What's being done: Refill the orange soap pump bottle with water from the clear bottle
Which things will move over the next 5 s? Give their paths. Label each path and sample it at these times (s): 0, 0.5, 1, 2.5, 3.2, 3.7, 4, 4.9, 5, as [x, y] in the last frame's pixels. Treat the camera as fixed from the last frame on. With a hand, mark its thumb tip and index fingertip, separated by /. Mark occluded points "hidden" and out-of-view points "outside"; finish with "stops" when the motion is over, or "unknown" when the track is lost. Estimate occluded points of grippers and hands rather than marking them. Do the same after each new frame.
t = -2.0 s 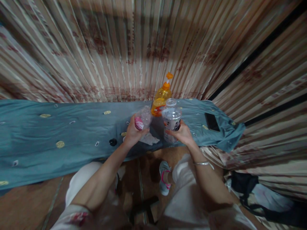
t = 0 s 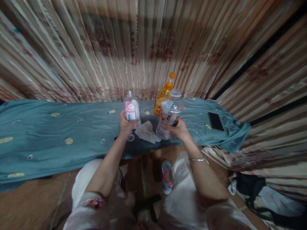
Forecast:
large clear bottle with orange label: [169, 115] [166, 116] [166, 116] [103, 118] [113, 121] [113, 120] [113, 120] [109, 117] [108, 117]
small clear bottle with pink label: [131, 109] [131, 112] [131, 114] hidden [148, 121] [147, 119] [147, 120] stops

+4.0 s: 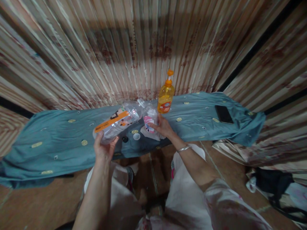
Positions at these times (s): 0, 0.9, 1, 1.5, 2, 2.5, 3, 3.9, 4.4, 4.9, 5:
large clear bottle with orange label: [119, 121] [115, 119] [114, 119] [112, 114] stops
left hand: [103, 129]/[104, 127] [100, 125]/[101, 122] [100, 125]/[100, 121] [97, 119]/[96, 117] [96, 117]/[97, 116] [94, 119]/[96, 117] [98, 124]/[95, 120] [99, 121]/[98, 119] [100, 120]/[98, 116] stops

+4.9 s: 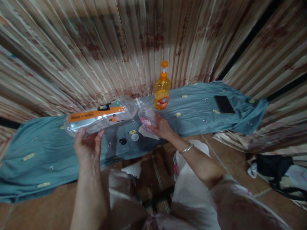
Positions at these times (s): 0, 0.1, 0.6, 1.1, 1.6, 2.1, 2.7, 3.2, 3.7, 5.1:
left hand: [87, 126]/[86, 123] [86, 126]/[85, 122] [84, 127]/[83, 121] [85, 125]/[84, 125] [85, 125]/[85, 121] [89, 124]/[87, 123] [87, 125]/[84, 116] [88, 125]/[84, 117] [88, 125]/[85, 117] [88, 124]/[86, 120]

